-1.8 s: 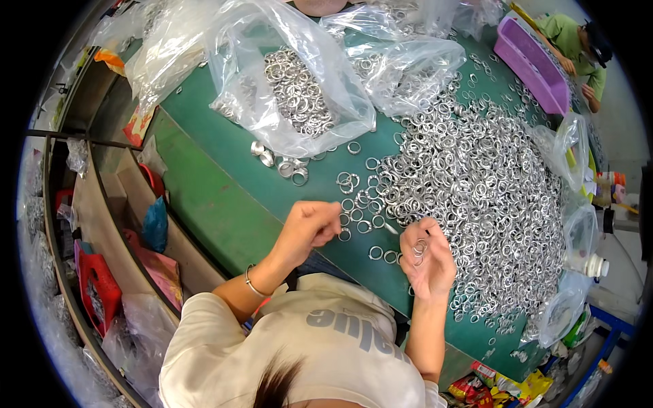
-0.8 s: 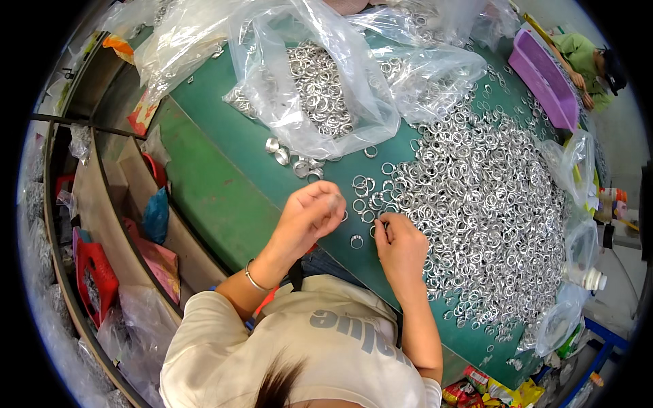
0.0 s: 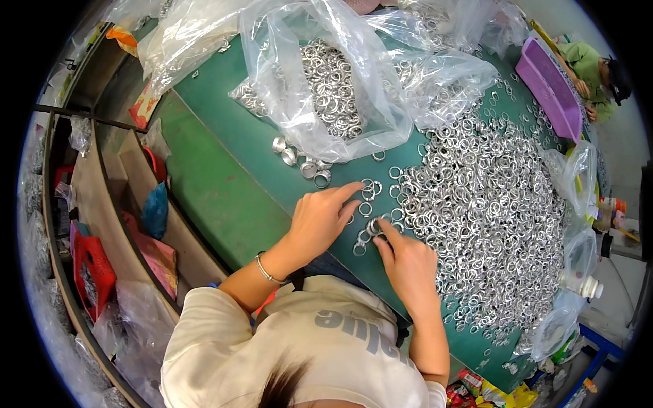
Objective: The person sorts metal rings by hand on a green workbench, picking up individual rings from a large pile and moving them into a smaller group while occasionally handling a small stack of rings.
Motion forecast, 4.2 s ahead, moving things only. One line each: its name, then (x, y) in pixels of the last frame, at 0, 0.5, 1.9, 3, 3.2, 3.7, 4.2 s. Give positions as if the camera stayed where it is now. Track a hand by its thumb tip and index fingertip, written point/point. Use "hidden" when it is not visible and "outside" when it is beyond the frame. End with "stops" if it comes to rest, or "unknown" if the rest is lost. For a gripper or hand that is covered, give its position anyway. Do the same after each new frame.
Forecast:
handful of silver rings: hidden hidden (357, 229) (394, 272) (407, 268) hidden hidden
small bunch of silver rings: hidden hidden hidden (464, 261) (467, 270) (457, 285) hidden
left hand: (357, 205)/(360, 185) (361, 203)/(365, 194) (368, 200)/(360, 221) (414, 261)/(411, 272) (423, 261)/(433, 263) (398, 245)/(406, 242) (411, 256)/(419, 237)
right hand: (378, 240)/(383, 222) (392, 250)/(392, 228) (423, 228)/(429, 232) (480, 246)/(469, 244) (490, 254)/(475, 260) (472, 263)/(459, 266) (423, 252)/(432, 244)

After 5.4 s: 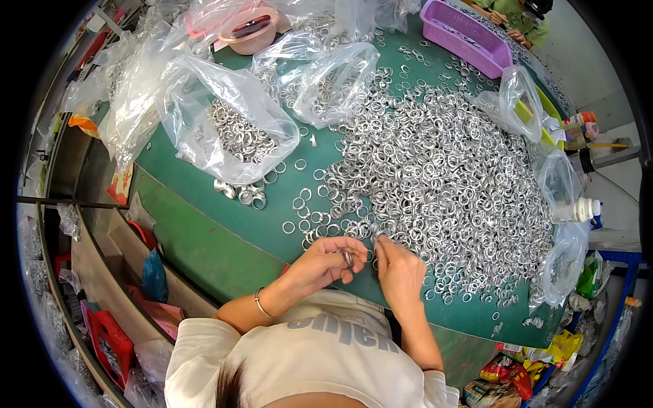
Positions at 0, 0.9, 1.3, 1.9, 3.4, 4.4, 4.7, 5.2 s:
handful of silver rings: (347, 258) hidden hidden hidden (357, 259) (373, 290) (370, 287) (369, 280)
small bunch of silver rings: hidden hidden hidden (424, 256) (429, 258) (427, 272) hidden hidden
left hand: (349, 261)/(363, 253) (360, 249)/(370, 232) (349, 239)/(349, 234) (363, 239)/(367, 234) (369, 240)/(376, 259) (386, 269)/(404, 285) (383, 257)/(400, 267) (379, 254)/(388, 270)
right hand: (381, 246)/(383, 235) (393, 242)/(397, 235) (385, 247)/(390, 242) (431, 242)/(425, 238) (419, 246)/(423, 245) (415, 267)/(422, 263) (381, 280)/(382, 275) (395, 256)/(412, 233)

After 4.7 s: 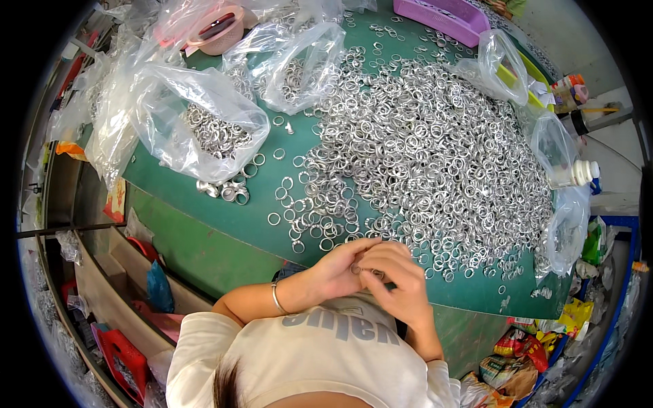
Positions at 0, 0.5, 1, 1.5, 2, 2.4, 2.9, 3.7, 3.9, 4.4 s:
handful of silver rings: (365, 271) (363, 264) (357, 262) (349, 257) (356, 258) (370, 253) (363, 259) (368, 255) (361, 261) (345, 257)
left hand: (375, 239)/(394, 248) (371, 237)/(382, 252) (364, 237)/(376, 242) (364, 244)/(370, 248) (367, 239)/(378, 243) (375, 226)/(395, 232) (379, 238)/(392, 240) (378, 231)/(394, 242) (378, 236)/(390, 249) (361, 238)/(374, 243)
right hand: (374, 263)/(374, 258) (388, 237)/(403, 211) (408, 215)/(413, 203) (432, 219)/(439, 213) (414, 221)/(414, 215) (397, 247)/(398, 241) (405, 209)/(410, 202) (395, 247)/(390, 237) (418, 235)/(414, 222) (394, 201)/(391, 195)

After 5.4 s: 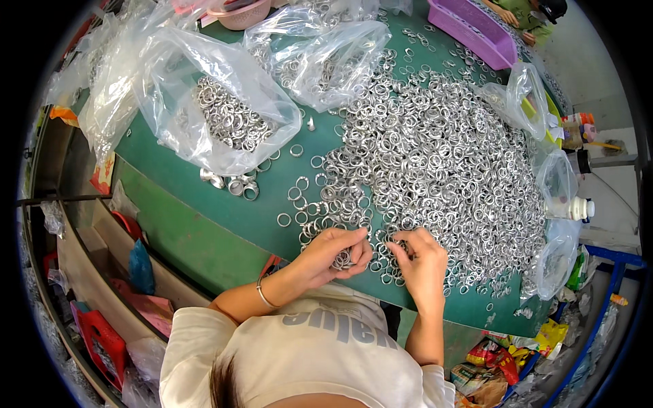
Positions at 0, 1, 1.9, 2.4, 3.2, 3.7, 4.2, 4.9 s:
handful of silver rings: (343, 259) (340, 251) (338, 240) (359, 220) (392, 188) hidden hidden hidden
few loose silver rings: hidden hidden (422, 216) (407, 228) hidden hidden hidden hidden
left hand: (360, 227)/(350, 260) (355, 227)/(366, 237) (358, 231)/(365, 232) (384, 195)/(390, 201) (340, 231)/(355, 231) (316, 225)/(322, 217) (348, 235)/(361, 209) (339, 220)/(346, 198)
right hand: (397, 238)/(402, 235) (385, 217)/(391, 212) (410, 212)/(413, 203) (433, 207)/(416, 207) (400, 165)/(387, 161) (364, 80)/(352, 76) (363, 242)/(365, 226) (354, 197)/(363, 191)

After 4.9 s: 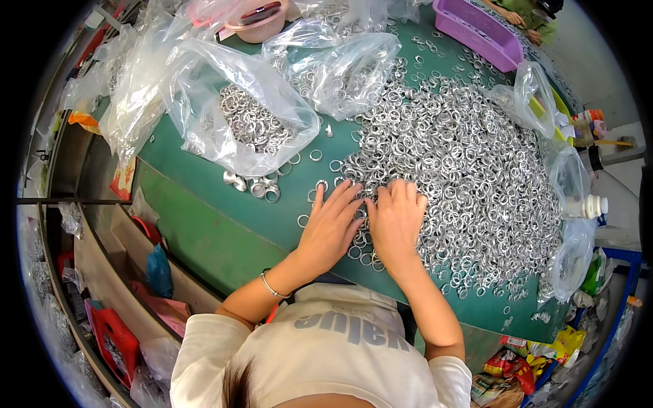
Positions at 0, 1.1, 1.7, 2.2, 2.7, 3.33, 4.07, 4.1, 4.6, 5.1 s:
small stack of interlocked silver rings: hidden (406, 221) (440, 242) (442, 247) (440, 257) (440, 257) (437, 261) (437, 261) (434, 268) (428, 279)
left hand: (356, 222)/(363, 200) (396, 229)/(408, 213) (428, 245)/(437, 233) (433, 248)/(438, 238) (432, 259)/(438, 249) (429, 258)/(433, 253) (425, 269)/(433, 256) (425, 269)/(432, 256) (423, 272)/(428, 264) (424, 288)/(432, 276)
right hand: (370, 200)/(379, 194) (412, 236)/(418, 233) (444, 245)/(449, 243) (445, 251)/(447, 243) (445, 259)/(449, 254) (444, 265)/(442, 246) (442, 268)/(433, 265) (443, 268)/(434, 266) (437, 274)/(432, 273) (429, 289)/(434, 284)

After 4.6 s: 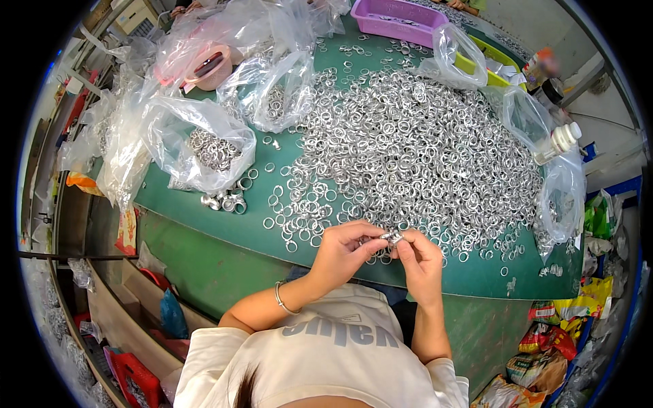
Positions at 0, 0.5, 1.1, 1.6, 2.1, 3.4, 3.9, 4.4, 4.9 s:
small stack of interlocked silver rings: (392, 238) (389, 250) (385, 260) (380, 254) (383, 254) (383, 252) (381, 257) (386, 247) (386, 255)
left hand: (382, 244)/(385, 235) (386, 259)/(393, 246) (387, 270)/(391, 255) (377, 246)/(377, 252) (376, 249)/(380, 252) (380, 262)/(386, 243) (372, 263)/(383, 247) (374, 256)/(380, 242) (372, 255)/(380, 248)
right hand: (396, 243)/(392, 244) (392, 259)/(395, 253) (391, 256)/(384, 249) (383, 257)/(387, 257) (386, 256)/(390, 255) (380, 257)/(391, 251) (375, 264)/(389, 256) (377, 252)/(384, 248) (394, 251)/(386, 268)

